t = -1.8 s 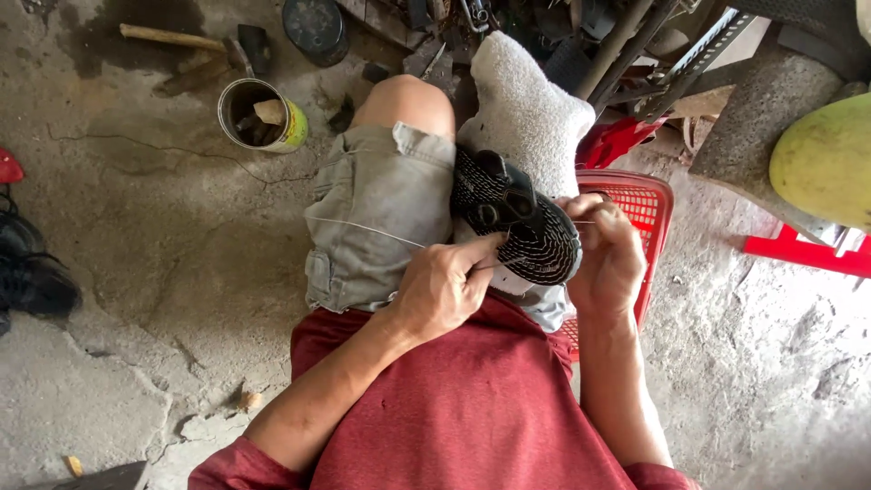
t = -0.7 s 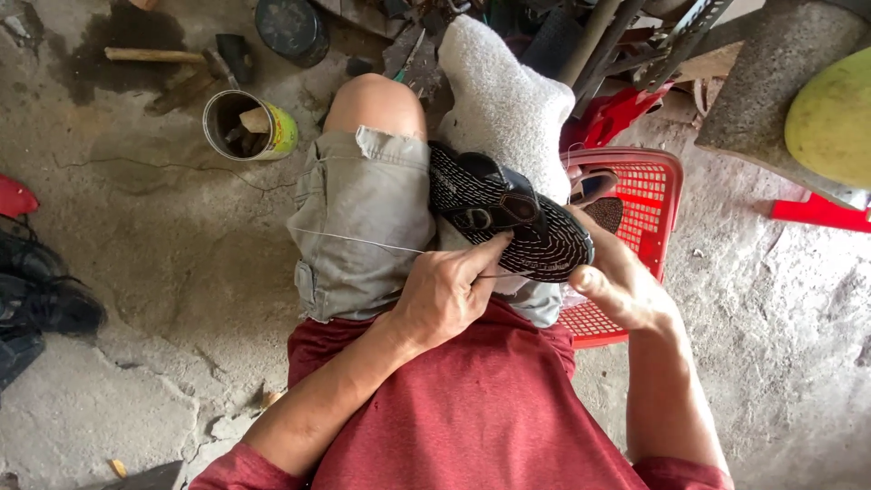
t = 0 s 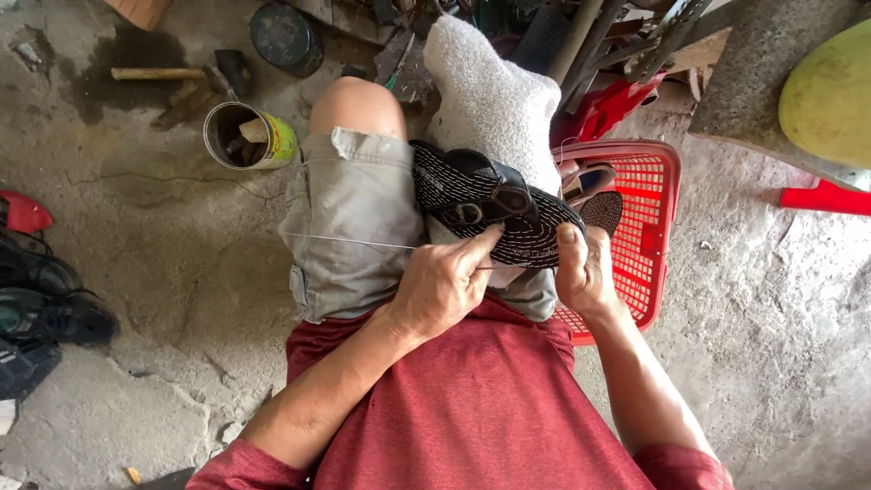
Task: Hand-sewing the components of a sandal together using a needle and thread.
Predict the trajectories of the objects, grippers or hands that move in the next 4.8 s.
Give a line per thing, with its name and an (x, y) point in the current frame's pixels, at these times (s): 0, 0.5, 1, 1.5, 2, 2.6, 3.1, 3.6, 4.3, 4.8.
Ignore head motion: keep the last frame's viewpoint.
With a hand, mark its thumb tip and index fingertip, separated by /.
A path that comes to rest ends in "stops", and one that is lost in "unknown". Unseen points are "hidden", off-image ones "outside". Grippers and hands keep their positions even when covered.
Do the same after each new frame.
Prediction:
black sandal with white stitching: (495, 207) (496, 203) (498, 201) (484, 188) (446, 185) (487, 203) (490, 198) (474, 199) (457, 198) (457, 206)
sewing awl with wooden handle: (485, 268) (448, 221) (486, 242) (467, 255) (430, 258) (488, 237) (495, 231) (472, 232) (448, 223) (442, 228)
white thread: (365, 242) (341, 244) (357, 228) (357, 228) (357, 228) (357, 228) (357, 228) (357, 228) (357, 228) hidden
left hand: (480, 253)/(506, 235) (432, 249)/(446, 226) (468, 272)/(489, 240) (463, 269)/(474, 253) (417, 279)/(430, 255) (460, 263)/(489, 240) (466, 257)/(499, 232) (445, 257)/(478, 238) (427, 235)/(455, 225) (423, 236)/(457, 225)
right hand: (565, 231)/(567, 266) (540, 213)/(524, 239) (542, 222)/(521, 239) (540, 227)/(514, 229) (488, 216)/(491, 207) (525, 235)/(519, 229) (517, 239)/(511, 233) (493, 250)/(505, 254) (464, 241)/(480, 237) (462, 249)/(481, 242)

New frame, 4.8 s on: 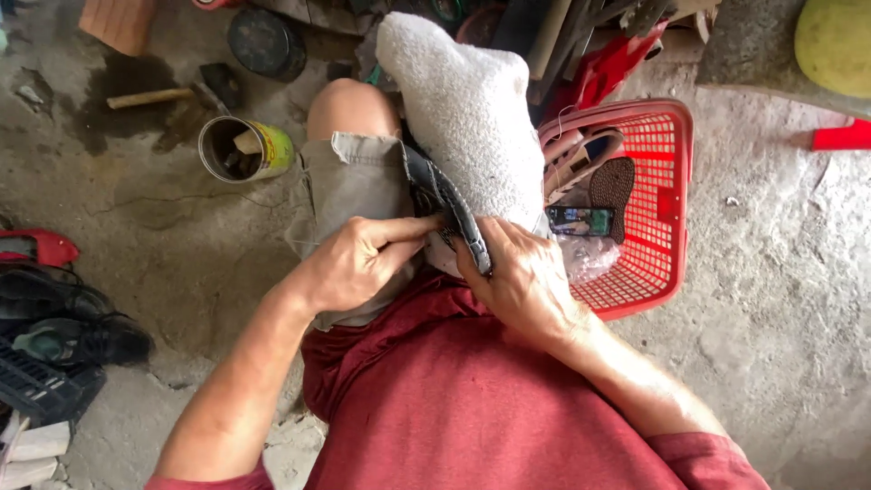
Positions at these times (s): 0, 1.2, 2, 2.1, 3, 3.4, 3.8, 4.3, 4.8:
black sandal with white stitching: (446, 204) (403, 220) (412, 219) (411, 219) (428, 208) (454, 199) (460, 193) (457, 195) (459, 185)
sewing awl with wooden handle: (433, 229) hidden (438, 226) (436, 226) (402, 256) (403, 241) (442, 223) (443, 245) (449, 221)
white thread: hidden (498, 217) (447, 232) (446, 236) (395, 249) (323, 262) (320, 262) (340, 257) (317, 263)
left hand: (414, 239)/(448, 225) (372, 262)/(389, 255) (391, 245)/(388, 260) (402, 250)/(392, 261) (438, 275)/(406, 265) (428, 250)/(415, 240) (435, 219)/(441, 200) (456, 244)/(447, 269) (445, 222)/(425, 242)
right hand: (457, 248)/(475, 239) (541, 194)/(556, 180) (457, 240)/(445, 213) (460, 248)/(444, 207) (570, 256)/(554, 305) (490, 248)/(495, 201) (492, 230)/(499, 216) (478, 230)/(479, 214) (487, 218)/(500, 226)

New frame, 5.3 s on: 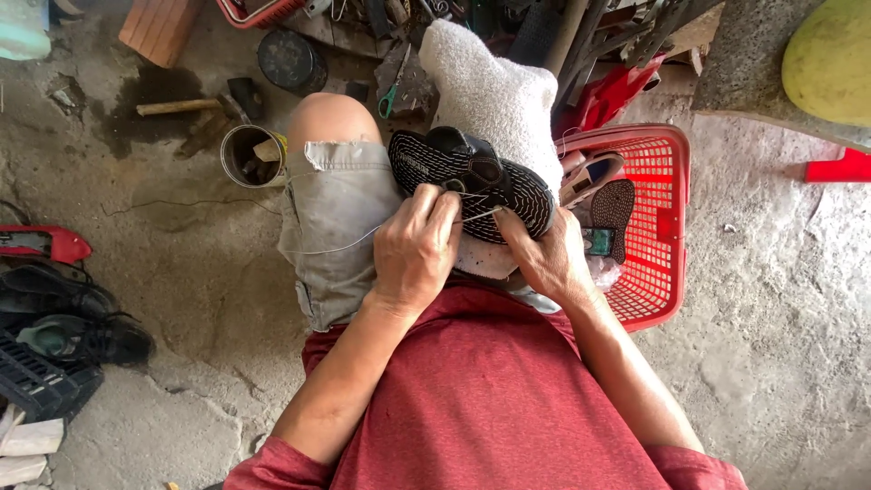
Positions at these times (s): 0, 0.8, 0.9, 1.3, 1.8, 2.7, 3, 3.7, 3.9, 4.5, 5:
sewing awl with wooden handle: (468, 219) (475, 218) (473, 217) (451, 210) (76, 351) (467, 264) (473, 267) (476, 265) (478, 263) (473, 218) (490, 215)
white thread: (347, 245) (348, 245) (350, 244) (462, 202) (296, 250) (362, 234) (367, 232) (368, 234) (369, 235) (358, 233) (362, 228)
left hand: (452, 211)/(454, 211) (459, 208)/(458, 214) (460, 219)/(453, 224) (442, 214)/(436, 199) outside (464, 248)/(482, 229) (468, 248)/(487, 230) (471, 245)/(492, 228) (474, 247)/(492, 229) (447, 237)/(467, 208) (468, 250)/(493, 217)
right hand: (511, 214)/(511, 222) (515, 216)/(509, 214) (511, 210)/(507, 213) (509, 209)/(508, 214) (500, 223)/(507, 209) (550, 240)/(554, 228) (650, 192)/(628, 201) (550, 214)/(545, 245) (551, 211)/(549, 245) (520, 221)/(517, 225) (520, 218)/(516, 216)

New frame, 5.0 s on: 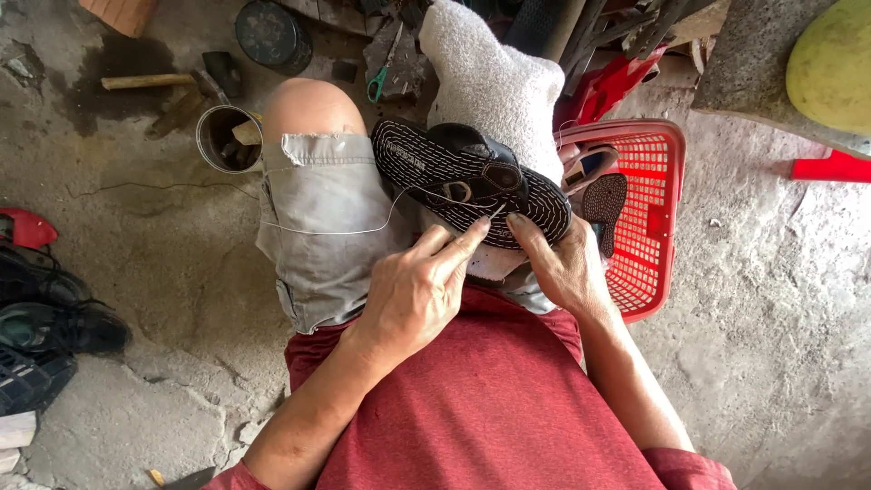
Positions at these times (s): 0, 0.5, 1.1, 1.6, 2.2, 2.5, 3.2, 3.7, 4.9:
black sandal with white stitching: (471, 182) (470, 183) (459, 191) (460, 185) (478, 166) (475, 160) (387, 203) (406, 196) (396, 201)
sewing awl with wooden handle: (489, 219) (488, 218) (470, 231) hidden hidden hidden hidden hidden (327, 243)
white thread: (357, 231) (357, 231) (357, 231) (357, 231) (357, 231) (357, 231) (477, 195) (462, 233) (432, 216)
left hand: (464, 254)/(492, 221) (464, 254)/(492, 219) (441, 249)/(471, 229) (445, 253)/(480, 228) (478, 244)/(501, 203) (479, 231)/(498, 196) (373, 240)/(383, 225) (391, 222)/(379, 250) (360, 244)/(322, 257)
right hand: (518, 221)/(514, 218) (520, 225)/(516, 221) (492, 243)/(495, 232) (496, 240)/(505, 227) (515, 214)/(532, 213) (507, 206)/(527, 216) (546, 180)/(552, 165) (508, 253)/(492, 264) (452, 221)/(444, 158)

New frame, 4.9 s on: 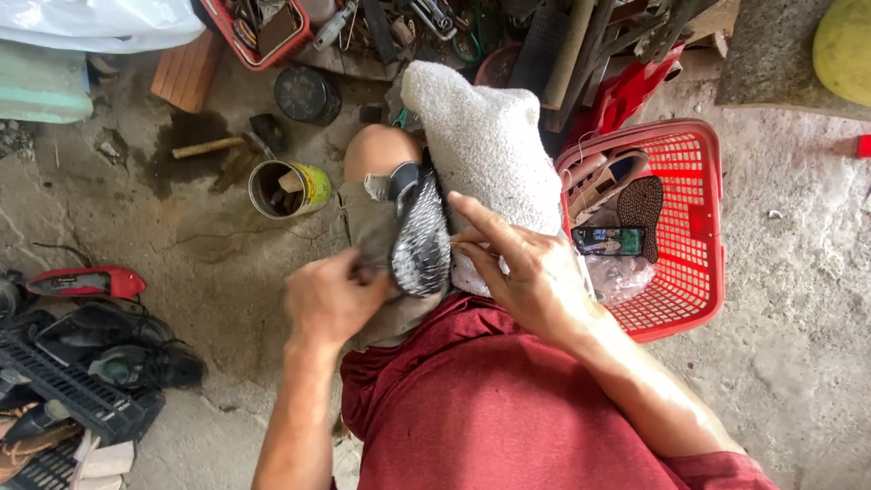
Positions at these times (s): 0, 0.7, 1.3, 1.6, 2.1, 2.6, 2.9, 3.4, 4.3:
black sandal with white stitching: (421, 229) (432, 227) (483, 200) stops
sewing awl with wooden handle: (361, 274) (357, 286) (408, 268) (476, 249) (438, 286) (128, 331) (451, 257) (474, 258) (489, 255)
white thread: (455, 240) (399, 269) (442, 229) (348, 276) (457, 264) (307, 249) (331, 249) (361, 248) (365, 244)
left hand: (390, 272)/(358, 287) (389, 267)/(390, 290) (433, 257)/(435, 250) (470, 239)/(474, 227) (449, 298)/(457, 285) (141, 309)/(109, 297) (451, 246)/(448, 214) (476, 254)/(499, 231) (488, 247)/(508, 226)
right hand: (467, 246)/(451, 190) (531, 311)/(516, 318) (527, 244)/(538, 247) (527, 234)/(536, 257) (541, 237)/(541, 253) (538, 233)/(554, 253) (538, 242)/(553, 254) (621, 195)/(618, 219) (542, 268)/(536, 252)

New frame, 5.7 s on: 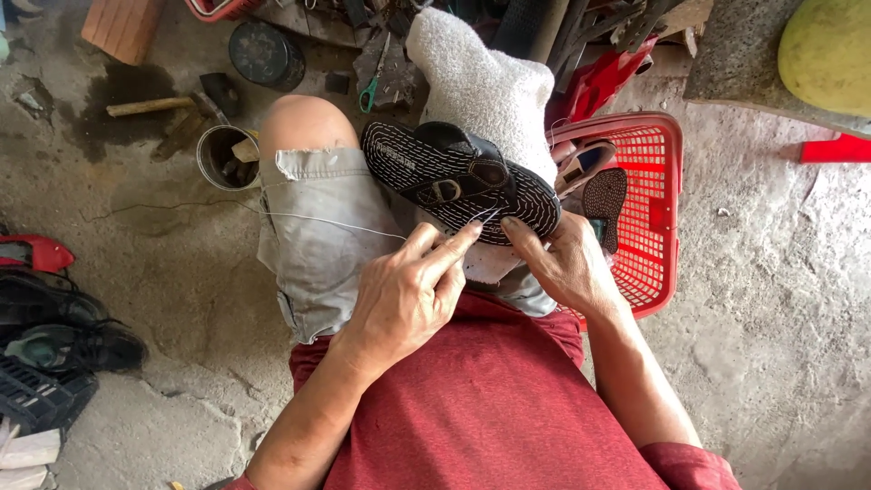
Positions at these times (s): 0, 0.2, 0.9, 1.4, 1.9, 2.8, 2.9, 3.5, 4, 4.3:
black sandal with white stitching: (461, 181) (460, 182) (439, 182) (418, 206) (412, 213) (405, 217) (385, 215) (407, 209) (443, 191) (451, 180)
sewing awl with wooden handle: (480, 223) (480, 224) (459, 233) (449, 236) (440, 238) (324, 259) (301, 268) (321, 284) (359, 268) (438, 224)
white thread: (340, 223) (338, 223) (323, 221) (323, 221) (339, 222) (358, 251) (332, 257) (339, 263) (316, 249) (305, 232)
left hand: (456, 260)/(488, 229) (455, 260)/(486, 229) (430, 255)/(464, 242) (393, 251)/(403, 220) (392, 251)/(395, 257) (375, 263)/(324, 274) (342, 268)/(300, 288) (358, 263)/(352, 292) (385, 260)/(388, 254) (433, 220)/(437, 195)
right hand: (517, 228)/(512, 229) (513, 230)/(521, 239) (486, 239)/(501, 246) (485, 244)/(472, 234) (451, 259)/(444, 252) (461, 244)/(452, 198) (459, 236)/(452, 201) (472, 319)/(487, 313) (473, 247)/(476, 207) (491, 229)/(496, 227)

